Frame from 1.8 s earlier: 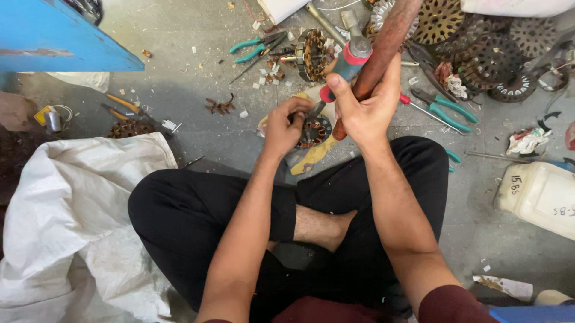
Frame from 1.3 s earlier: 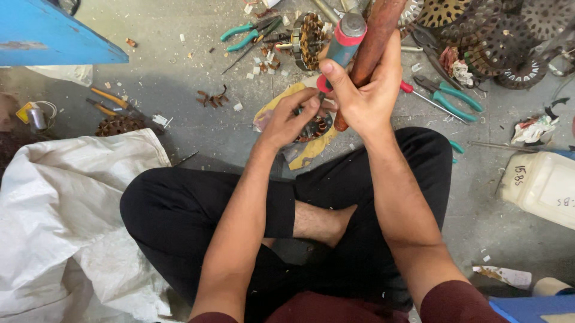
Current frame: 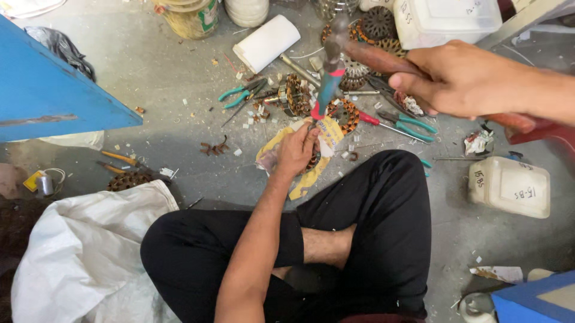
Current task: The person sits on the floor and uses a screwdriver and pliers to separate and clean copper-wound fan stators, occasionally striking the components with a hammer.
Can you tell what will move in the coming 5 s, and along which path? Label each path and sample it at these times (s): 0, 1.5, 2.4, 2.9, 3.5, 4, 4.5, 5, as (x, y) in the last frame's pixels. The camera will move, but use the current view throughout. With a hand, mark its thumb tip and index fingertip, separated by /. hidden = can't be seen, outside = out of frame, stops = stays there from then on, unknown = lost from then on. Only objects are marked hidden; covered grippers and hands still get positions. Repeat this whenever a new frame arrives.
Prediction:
wooden-handled hammer: (409, 72) (402, 68) (403, 58) (386, 72) (387, 59) (340, 68) (379, 77) (417, 86)
teal and red handled chisel: (323, 100) (320, 95) (315, 101) (312, 102) (308, 112) (311, 104) (344, 101) (383, 98)
left hand: (317, 129)/(316, 131) (314, 127)/(315, 128) (312, 131)/(316, 131) (310, 132)/(313, 134) (309, 137)/(314, 133) (292, 143)/(303, 143) (297, 137)/(303, 132) (283, 139)/(288, 140)
right hand: (416, 64)/(428, 68) (397, 35)/(415, 63) (392, 37)/(403, 63) (373, 50)/(398, 82) (362, 75)/(370, 69) (306, 89)/(326, 73) unknown

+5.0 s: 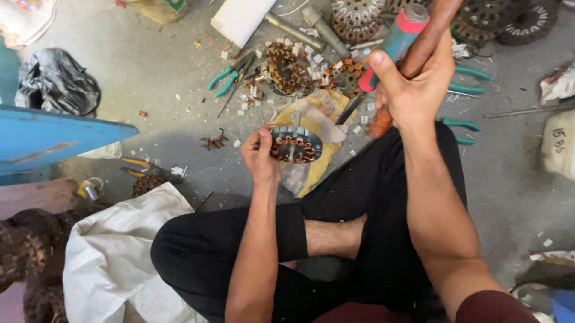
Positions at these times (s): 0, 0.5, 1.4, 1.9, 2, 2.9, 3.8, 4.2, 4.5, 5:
wooden-handled hammer: (429, 38) (402, 45) (339, 75) (301, 79) (297, 78) (436, 2) outside (478, 33) (494, 20) outside
teal and red handled chisel: (379, 65) (357, 70) (314, 92) (282, 92) (279, 91) (298, 76) (304, 74) (306, 68) (312, 70) (311, 77)
copper-wound fan stator: (294, 144) (300, 137) (300, 146) (304, 144) (305, 144) (302, 146) (305, 151) (310, 144) (313, 150) (314, 150)
left hand: (267, 130)/(277, 128) (292, 123)/(292, 126) (301, 123)/(315, 113) (303, 119)/(307, 122) (302, 118)/(306, 122) (305, 113)/(312, 116) (310, 117)/(317, 120) (314, 112)/(320, 115) (317, 116)/(322, 119) (321, 120)/(326, 121)
right hand: (373, 51)/(418, 11) (349, 59)/(391, 19) (297, 94)/(323, 58) (267, 92)/(291, 81) (264, 92)/(288, 76) outside/(405, 13) outside (343, 6)/(398, 31) outside outside

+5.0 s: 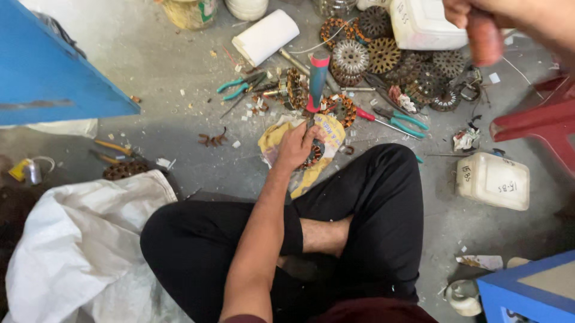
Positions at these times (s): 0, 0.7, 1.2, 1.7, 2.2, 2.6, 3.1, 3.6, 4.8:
wooden-handled hammer: (482, 31) (394, 74) (398, 58) (345, 83) (394, 93) (393, 88) (376, 91) (361, 92) (435, 97)
teal and red handled chisel: (315, 94) (316, 109) (281, 94) (329, 100) (373, 91) (370, 88) (352, 92) (340, 94) (321, 90)
copper-wound fan stator: (308, 153) (310, 156) (301, 153) (305, 144) (307, 139) (308, 139) stops
left hand: (318, 128)/(318, 132) (319, 133)/(318, 131) (306, 125)/(310, 130) (274, 112)/(292, 113) (307, 135)/(299, 131) (291, 135)/(292, 129) (297, 139)/(305, 126) (297, 140)/(311, 130) (319, 121)/(318, 128)
right hand: (397, 28)/(414, 45) (388, 43)/(408, 64) (363, 66)/(382, 58) (327, 109)/(340, 95) (376, 82)/(386, 82) (376, 81)/(386, 77) (353, 90)/(369, 77) (337, 93)/(353, 77) (422, 49)/(412, 66)

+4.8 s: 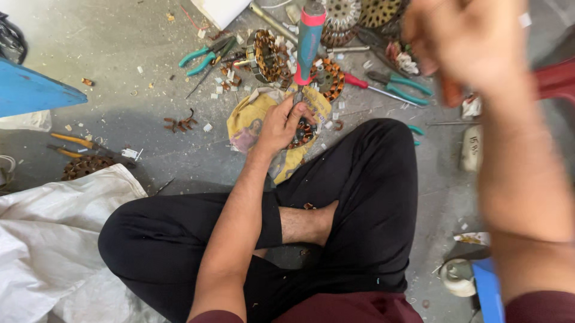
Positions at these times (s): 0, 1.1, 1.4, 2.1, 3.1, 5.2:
wooden-handled hammer: (447, 67) outside outside outside (464, 12) hidden
teal and red handled chisel: (305, 65) (314, 62) (320, 63) (314, 67) (305, 77) hidden
left hand: (305, 104)/(307, 110) (310, 104)/(313, 108) (310, 104)/(312, 108) (313, 105)/(318, 108) (312, 114)/(318, 112) unknown
right hand: (427, 0)/(414, 25) outside outside/(451, 6) outside outside/(429, 23) (436, 137)/(431, 141)

